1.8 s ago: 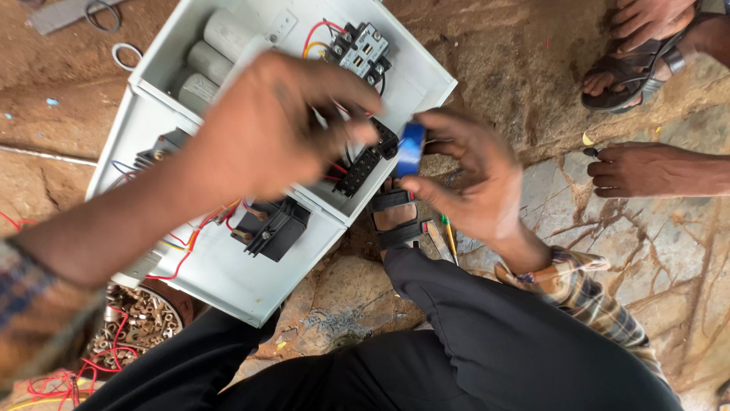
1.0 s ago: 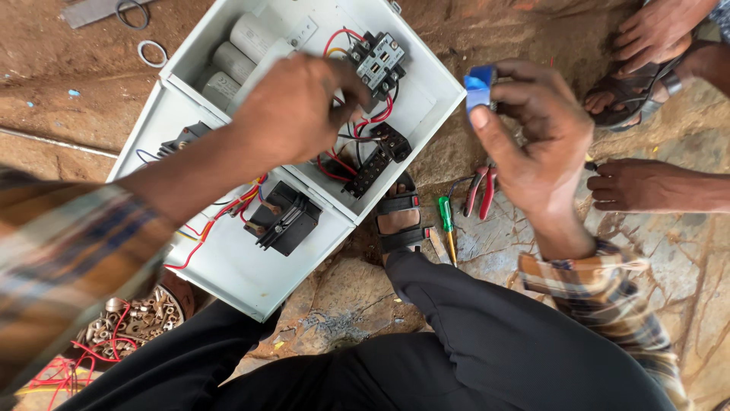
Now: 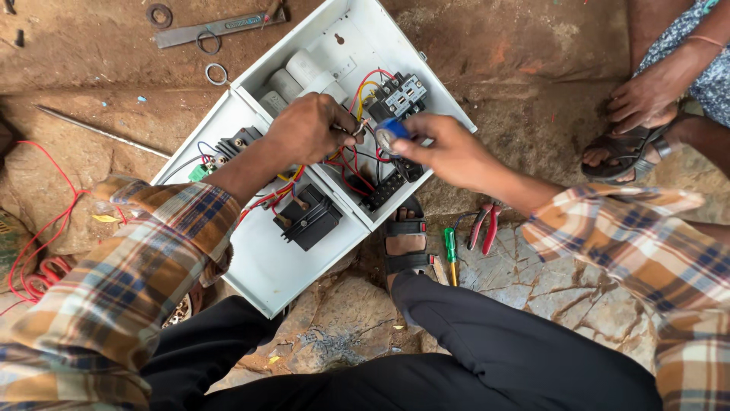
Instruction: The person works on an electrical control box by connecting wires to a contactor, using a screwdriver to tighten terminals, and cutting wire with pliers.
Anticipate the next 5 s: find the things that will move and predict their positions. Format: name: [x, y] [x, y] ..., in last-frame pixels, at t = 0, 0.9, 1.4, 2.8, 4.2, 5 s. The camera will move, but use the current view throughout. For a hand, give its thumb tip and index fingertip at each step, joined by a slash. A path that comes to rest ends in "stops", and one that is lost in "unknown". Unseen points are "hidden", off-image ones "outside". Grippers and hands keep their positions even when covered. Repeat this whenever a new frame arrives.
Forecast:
blue electrical tape roll: [391, 136] [369, 144] [360, 138] [373, 159] [371, 132] [358, 144]
left hand: [351, 146]/[355, 139] [358, 145]/[354, 128] [348, 148]/[351, 127] [353, 149]/[339, 126] [360, 154]/[354, 134] [344, 146]/[348, 127]
right hand: [397, 151]/[399, 143] [374, 162]/[371, 148] [364, 166]/[365, 133] [387, 165]/[381, 141] [370, 159]/[371, 112] [359, 176]/[378, 106]

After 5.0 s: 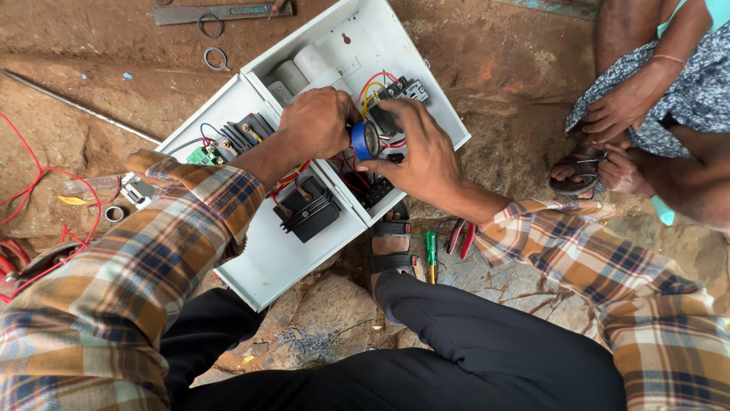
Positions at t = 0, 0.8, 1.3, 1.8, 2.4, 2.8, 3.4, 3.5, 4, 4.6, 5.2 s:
blue electrical tape roll: [365, 140] [377, 121] [374, 146] [376, 158] [376, 126] [369, 157] [377, 134] [376, 131] [385, 144] [403, 172] [423, 205]
red and black wire bundle: [349, 135] [359, 133] [362, 136] [367, 133] [356, 134] [357, 133] [358, 135] [358, 136] [362, 134] [376, 140] [369, 124]
left hand: [346, 142]/[351, 124] [365, 143]/[357, 133] [363, 145]/[358, 135] [352, 140]/[356, 132] [359, 145]/[358, 139] [356, 140]/[353, 129] [364, 147]/[362, 135] [360, 148]/[360, 136] [360, 141]/[377, 130] [377, 147]/[373, 131] [364, 122]/[369, 116]
right hand: [363, 171]/[387, 105] [382, 144]/[379, 116] [381, 141]/[385, 136] [372, 160]/[385, 137] [370, 113]/[373, 103] [382, 185]/[386, 143] [364, 127]/[372, 107] [370, 164]/[380, 113] [373, 155]/[382, 126] [385, 141]/[386, 140] [431, 194]/[414, 206]

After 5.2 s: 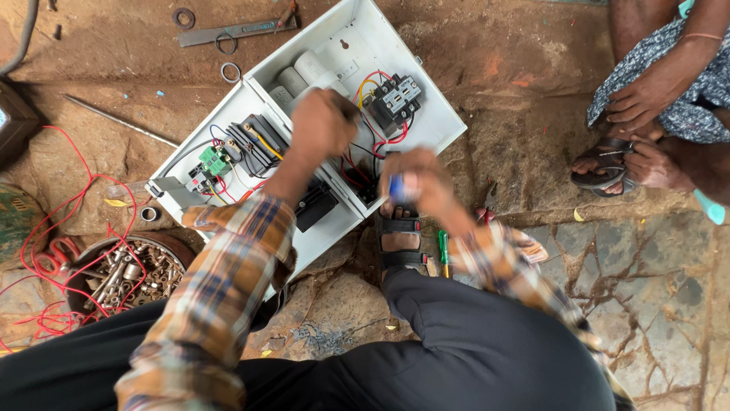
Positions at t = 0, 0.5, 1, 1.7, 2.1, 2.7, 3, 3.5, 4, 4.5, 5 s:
blue electrical tape roll: [403, 188] [473, 179] [456, 185] stops
green-handled screwdriver: [444, 253] [444, 253] [444, 253] [490, 205] [433, 125] [430, 123] [434, 108] [421, 101] [416, 98] [450, 231] [426, 229]
small black terminal block: [392, 165] [392, 165] [392, 165] [392, 165] [394, 160] [398, 153] [402, 150] [399, 146] [400, 150] [395, 163] [395, 163]
red and black wire bundle: [359, 119] [370, 133] [373, 161] [375, 149] [373, 123] [368, 135] [389, 137] [390, 136] [391, 136] [373, 142] [372, 132]
left hand: [355, 117]/[359, 112] [363, 137]/[363, 126] [363, 161]/[366, 157] [368, 151]/[373, 144] [365, 128]/[368, 123] [356, 135]/[362, 134] [367, 157]/[377, 154] [374, 149]/[375, 152] [370, 154]/[376, 153] [365, 142]/[369, 136] [365, 134]/[366, 129]
right hand: [411, 177]/[398, 192] [464, 171]/[472, 166] [442, 216]/[462, 208] [476, 205]/[482, 196] [382, 181]/[415, 153] [404, 173]/[412, 153] [413, 156]/[413, 141] [403, 145]/[399, 132] [406, 150]/[408, 138] [450, 231]/[457, 219] [478, 233]/[480, 230]

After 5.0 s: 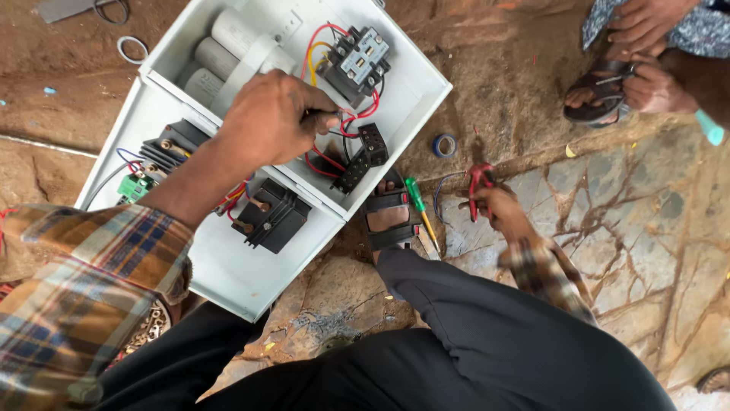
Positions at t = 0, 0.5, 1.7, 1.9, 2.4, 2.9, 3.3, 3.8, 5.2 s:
red-handled pliers: [479, 179] [434, 126] [432, 150] [412, 124] [407, 124] [407, 124] [424, 138] [417, 126] [467, 198]
red and black wire bundle: [340, 119] [350, 115] [347, 122] [347, 120] [347, 125] [347, 126] [350, 121] [348, 127] [351, 135]
left hand: [332, 123]/[332, 114] [341, 116]/[344, 111] [328, 108]/[342, 122] [331, 101]/[341, 126] [319, 131]/[338, 123] [317, 137]/[339, 125] [317, 130]/[343, 118] [322, 129]/[341, 122] [334, 136]/[334, 135]
right hand: [472, 194]/[474, 188] [483, 157]/[466, 126] [492, 190]/[450, 166] [484, 164]/[446, 125] [474, 156]/[451, 125] [474, 157]/[453, 127] [501, 178]/[452, 146] [483, 151]/[453, 121] [448, 139]/[460, 126]

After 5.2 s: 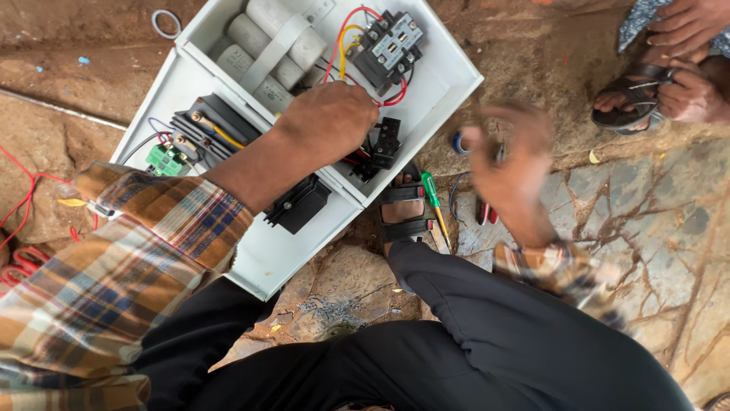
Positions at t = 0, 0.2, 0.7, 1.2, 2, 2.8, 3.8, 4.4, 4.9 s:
small black terminal block: [388, 138] [389, 135] [401, 115] [401, 102] [410, 96] [404, 99] [414, 90] [406, 108] [417, 110]
red and black wire bundle: [374, 123] hidden hidden hidden [379, 99] hidden hidden hidden hidden
left hand: [357, 123]/[356, 122] [365, 121]/[361, 118] [369, 118]/[368, 115] [367, 117]/[370, 113] [378, 130]/[375, 126] [362, 130]/[363, 131] [388, 127]/[387, 123] [375, 127]/[375, 125] [387, 126]/[384, 127]
right hand: [472, 133]/[486, 120] [382, 158]/[405, 124] [408, 146]/[408, 106] [414, 113]/[406, 89] [411, 106]/[406, 84] [410, 108]/[407, 86] [412, 103]/[407, 86] [482, 131]/[481, 124] [431, 197]/[441, 190]

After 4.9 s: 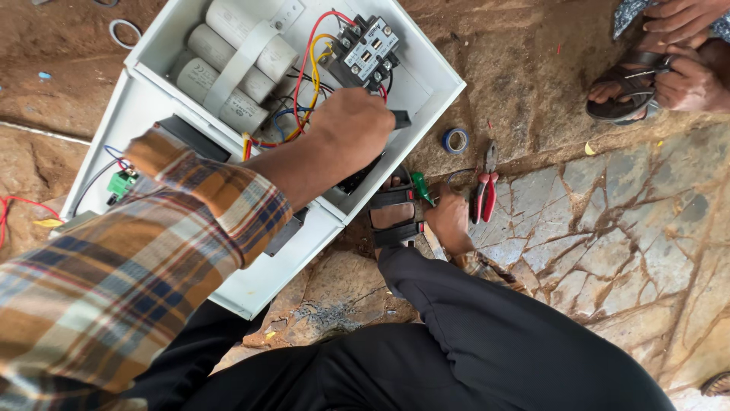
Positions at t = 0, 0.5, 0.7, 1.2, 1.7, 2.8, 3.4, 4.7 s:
green-handled screwdriver: [430, 203] [433, 201] [442, 199] [473, 172] [480, 104] [473, 111] [472, 111] [459, 115]
small black terminal block: [399, 120] [397, 123] [394, 136] [396, 116] [397, 108] [389, 120] stops
left hand: [370, 134]/[367, 135] [374, 138]/[370, 138] [366, 150]/[360, 151] [372, 131]/[372, 130] [366, 152]/[366, 148] [363, 141]/[362, 136] [347, 140]/[358, 138] [350, 141]/[353, 132]
right hand: [423, 199]/[433, 192] [425, 199]/[434, 193] [436, 194]/[442, 186] [426, 155]/[435, 143] [434, 95]/[432, 93] [413, 113]/[412, 99] [419, 111]/[409, 98] [417, 112]/[397, 98]

